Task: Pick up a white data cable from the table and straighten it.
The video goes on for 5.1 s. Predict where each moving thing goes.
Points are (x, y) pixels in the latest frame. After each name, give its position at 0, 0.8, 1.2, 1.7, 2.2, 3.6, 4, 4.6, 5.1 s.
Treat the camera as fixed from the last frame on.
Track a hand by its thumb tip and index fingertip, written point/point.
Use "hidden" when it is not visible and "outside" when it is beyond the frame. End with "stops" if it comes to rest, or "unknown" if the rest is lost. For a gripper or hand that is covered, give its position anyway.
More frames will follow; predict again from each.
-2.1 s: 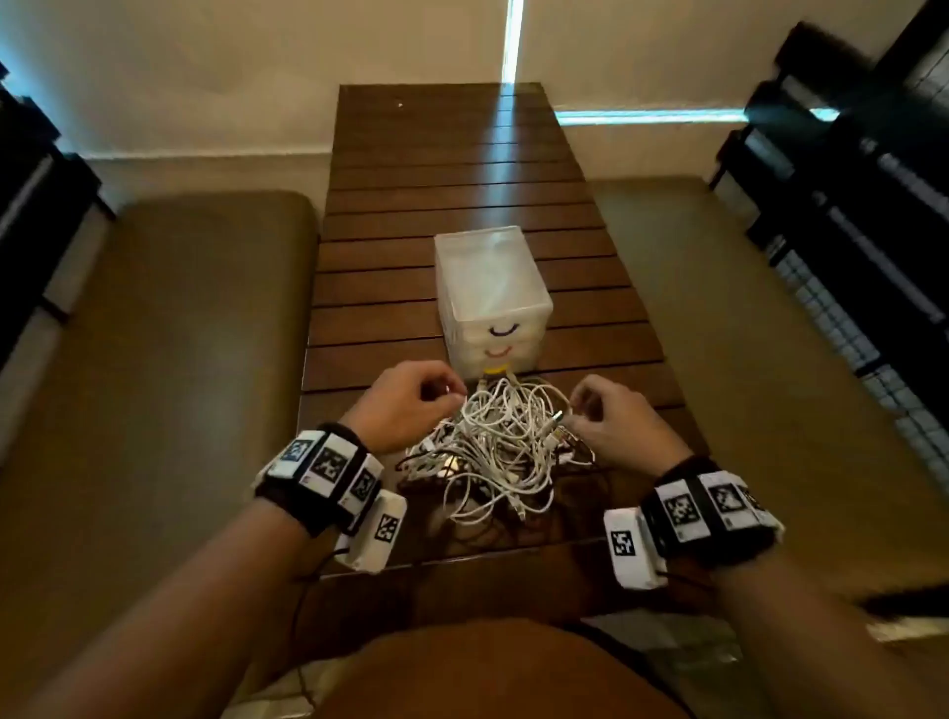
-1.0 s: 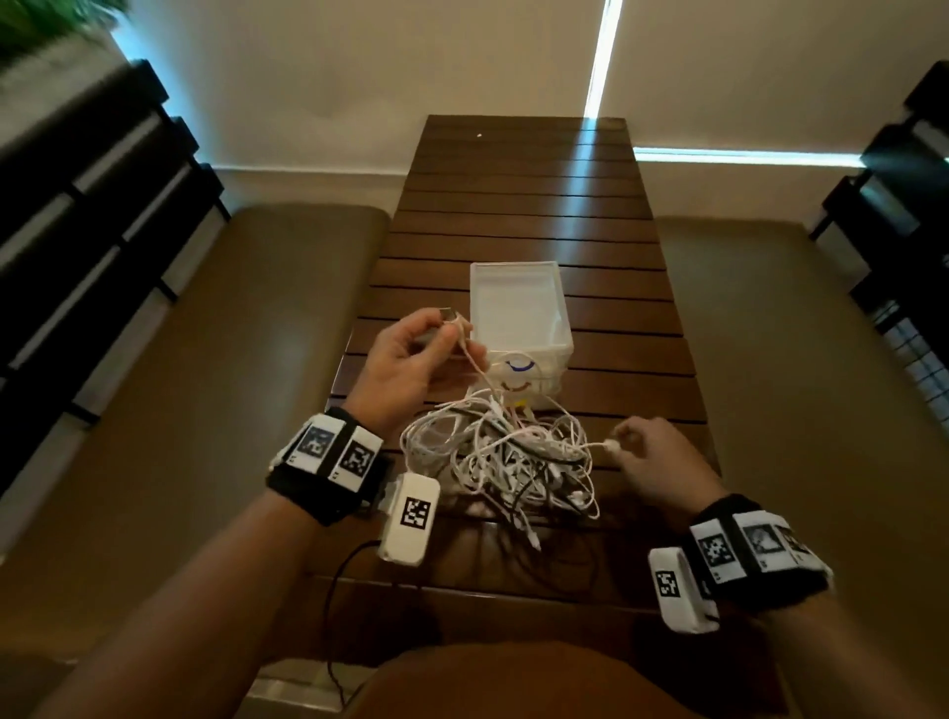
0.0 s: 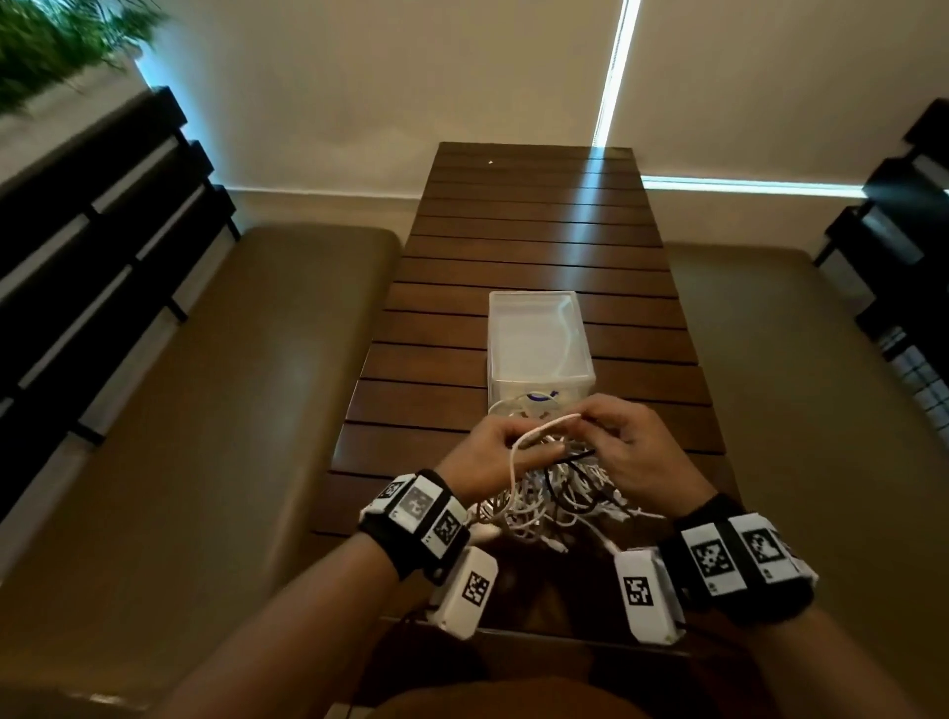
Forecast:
white data cable: (526, 436) (440, 382) (552, 395) (628, 413) (616, 401) (704, 346) (490, 423) (910, 528) (679, 630)
tangled pile of white cables: (549, 497) (536, 468) (558, 508) (558, 508) (558, 508) (558, 508) (536, 507) (579, 513) (561, 508)
left hand: (561, 444)/(569, 444) (474, 363)/(478, 371) (544, 385)/(551, 392) (546, 403)/(557, 400) (579, 415)/(586, 402) (573, 441)/(573, 451) (536, 386)/(545, 394) (598, 483)/(586, 496) (707, 471)/(673, 482)
right hand: (565, 423)/(547, 424) (587, 505)/(599, 513) (529, 431)/(519, 442) (552, 413)/(551, 408) (577, 368)/(573, 351) (579, 380)/(584, 344) (583, 505)/(577, 484) (663, 385)/(655, 368) (724, 451)/(703, 442)

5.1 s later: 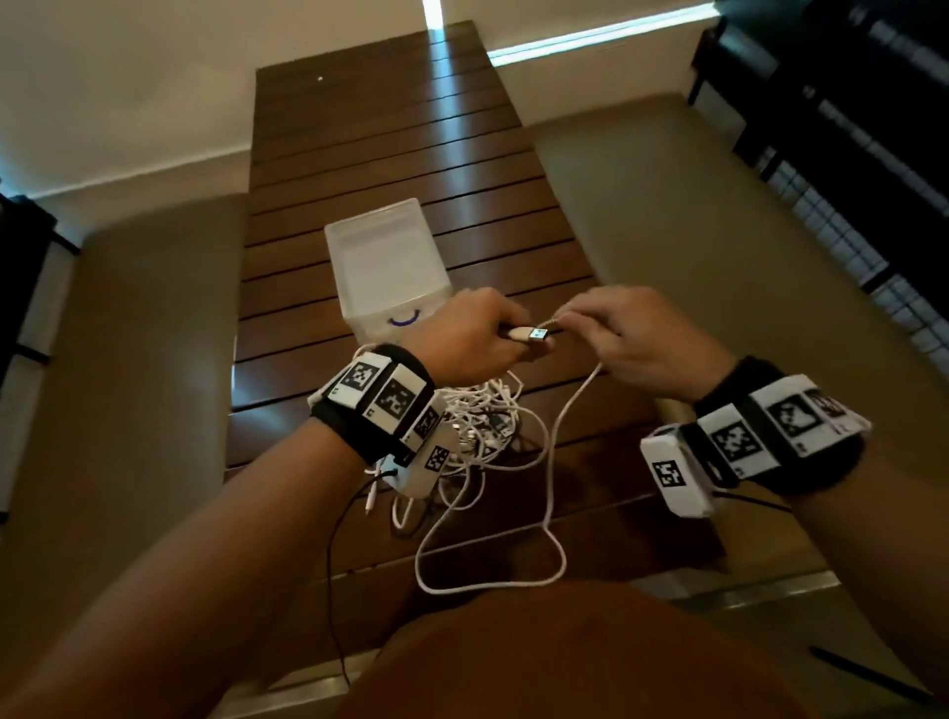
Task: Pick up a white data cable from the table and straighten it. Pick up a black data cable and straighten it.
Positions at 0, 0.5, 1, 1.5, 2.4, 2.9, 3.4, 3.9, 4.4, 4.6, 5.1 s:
white data cable: (552, 497) (738, 420) (724, 402) (713, 469) (482, 558) (417, 551) (442, 539) (409, 538) (422, 555) (417, 557) (394, 549)
black data cable: hidden hidden hidden hidden hidden (497, 417) (460, 333) (511, 322) (393, 331) (383, 327) (374, 356)
left hand: (549, 342)/(521, 363) (756, 215)/(765, 277) (663, 237)/(676, 285) (693, 257)/(707, 313) (391, 277)/(400, 329) (379, 340)/(364, 353) (480, 382)/(482, 380) (403, 411)/(404, 410) (386, 327)/(405, 326) (369, 307)/(385, 318) (334, 288)/(352, 319)
right hand: (557, 317)/(542, 314) (719, 352)/(697, 328) (772, 457)/(755, 469) (747, 570)/(732, 570) (601, 590)/(594, 568) (491, 437)/(504, 422) (465, 250)/(460, 273) (587, 203)/(565, 168) (401, 343)/(416, 329) (383, 363)/(377, 337) (410, 380)/(384, 338)

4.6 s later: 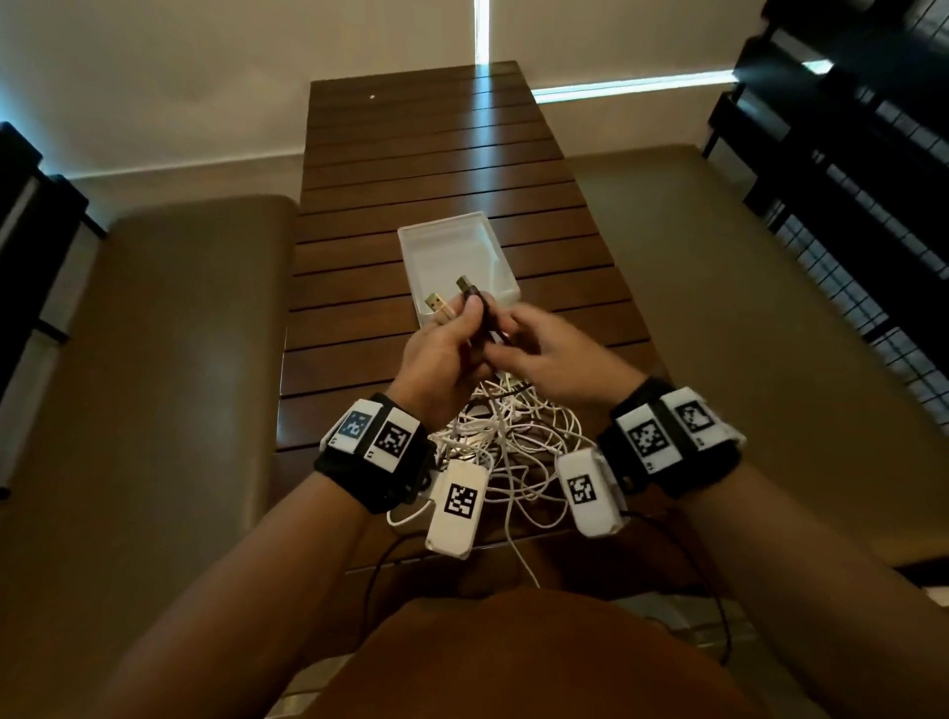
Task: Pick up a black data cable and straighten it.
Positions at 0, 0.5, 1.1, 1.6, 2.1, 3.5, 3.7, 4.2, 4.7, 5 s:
white data cable: (509, 534) (493, 523) (487, 535) (491, 530) (500, 537) (458, 555) (472, 554) (469, 519) (480, 510) (467, 527)
black data cable: (486, 319) (476, 344) (509, 385) (554, 370) (538, 374) (490, 432) (527, 335) (379, 283) (459, 242) (501, 250)
tangled pile of white cables: (509, 437) (509, 437) (509, 437) (509, 437) (509, 437) (509, 437) (509, 437) (493, 417) stops
left hand: (476, 299)/(493, 310) (450, 278)/(470, 306) (496, 329)/(512, 348) (481, 319)/(479, 322) (463, 303)/(478, 325) (479, 351)/(491, 336) (506, 354)/(506, 362) (374, 274)/(395, 287) (417, 259)/(448, 271) (486, 314)/(497, 315)
right hand: (483, 352)/(475, 328) (503, 370)/(482, 330) (483, 303)/(481, 319) (542, 278)/(527, 285) (503, 313)/(476, 290) (482, 339)/(471, 341) (500, 279)/(495, 265) (537, 392)/(539, 387) (485, 338)/(479, 356) (501, 286)/(490, 305)

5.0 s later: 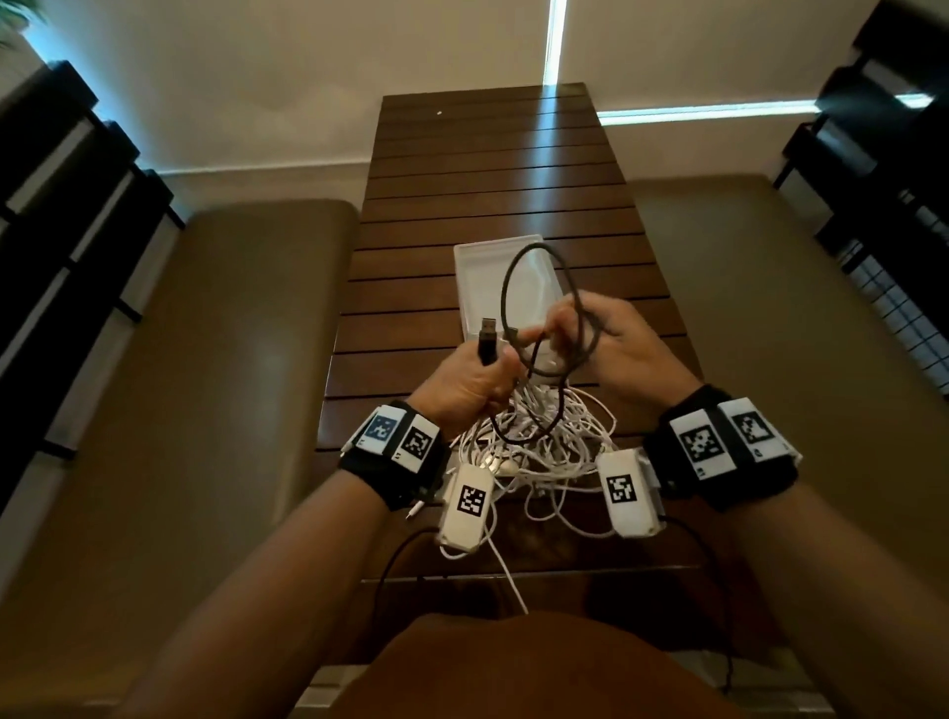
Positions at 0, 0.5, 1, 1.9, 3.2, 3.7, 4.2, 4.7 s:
white data cable: (500, 560) (504, 559) (500, 551) (500, 570) (602, 573) (633, 598) (788, 542) (795, 506)
black data cable: (560, 282) (619, 319) (530, 304) (555, 288) (840, 476) (786, 520) (875, 594) (786, 501)
tangled pile of white cables: (541, 442) (541, 442) (527, 446) (567, 480) stops
left hand: (541, 346)/(548, 344) (528, 365)/(541, 377) (450, 317)/(463, 326) (555, 382)/(555, 383) (741, 418)/(755, 440) (820, 506)/(798, 516) outside (843, 336)/(849, 362)
right hand: (556, 317)/(543, 336) (521, 391)/(522, 371) (570, 448)/(549, 405) (545, 351)/(545, 334) (877, 560)/(870, 563) (837, 522)/(815, 495) (893, 557)/(852, 535) (837, 577)/(816, 603)

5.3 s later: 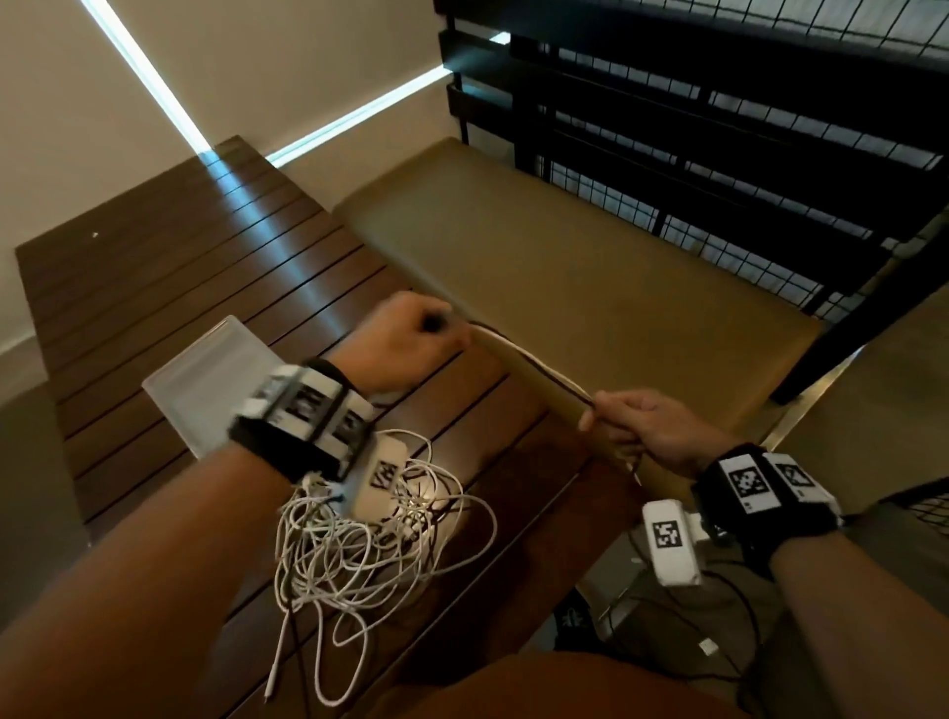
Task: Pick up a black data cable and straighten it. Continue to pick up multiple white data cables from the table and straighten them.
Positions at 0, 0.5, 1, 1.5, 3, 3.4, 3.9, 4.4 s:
white data cable: (537, 362) (518, 318) (508, 299) (535, 292) (595, 560) (466, 500) (404, 618) (389, 636)
black data cable: (534, 365) (486, 421) (460, 402) (518, 281) (557, 526) (466, 503) (327, 597) (311, 630)
left hand: (473, 336)/(472, 353) (498, 369)/(484, 368) (510, 360)/(487, 390) (425, 181)/(428, 228) (595, 426)/(605, 460) (376, 379)/(401, 415) (179, 488)/(213, 500) (167, 529)/(187, 545)
right hand: (592, 395)/(584, 431) (531, 391)/(538, 424) (516, 351)/(509, 376) (621, 384)/(621, 407) (614, 412)/(591, 429) (464, 476)/(494, 525) (384, 523)/(381, 536) (327, 485)/(299, 485)

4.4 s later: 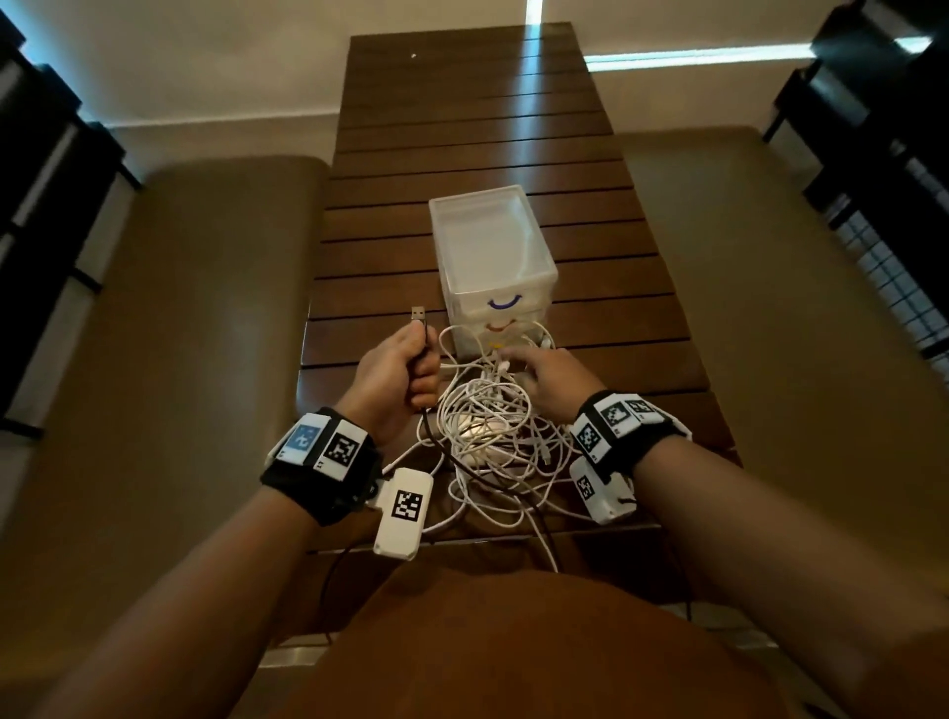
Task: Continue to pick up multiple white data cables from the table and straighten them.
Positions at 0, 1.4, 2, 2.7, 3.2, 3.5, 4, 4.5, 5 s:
white data cable: (531, 522) (522, 524) (527, 523) (525, 522) (516, 525) (498, 515) (496, 523) (500, 520) (502, 533)
black data cable: (474, 471) (470, 462) (486, 448) (487, 460) (479, 448) (460, 450) (481, 484) (486, 468) (508, 491)
white data cable: hidden (527, 297) (479, 351) (480, 371) (441, 370) (461, 364) (563, 296) (536, 292) (557, 283)
left hand: (420, 324)/(433, 346) (470, 332)/(473, 338) (472, 315)/(478, 329) (497, 333)/(511, 333) (438, 291)/(441, 282) (411, 279)/(417, 268) (500, 329)/(516, 339) (510, 353)/(528, 311) (544, 361)/(541, 373)
right hand: (520, 373)/(495, 358) (531, 297)/(529, 266) (481, 343)/(490, 335) (482, 307)/(473, 305) (475, 428)/(460, 399) (532, 369)/(541, 388) (535, 283)/(552, 254) (511, 331)/(498, 344) (558, 256)/(540, 251)

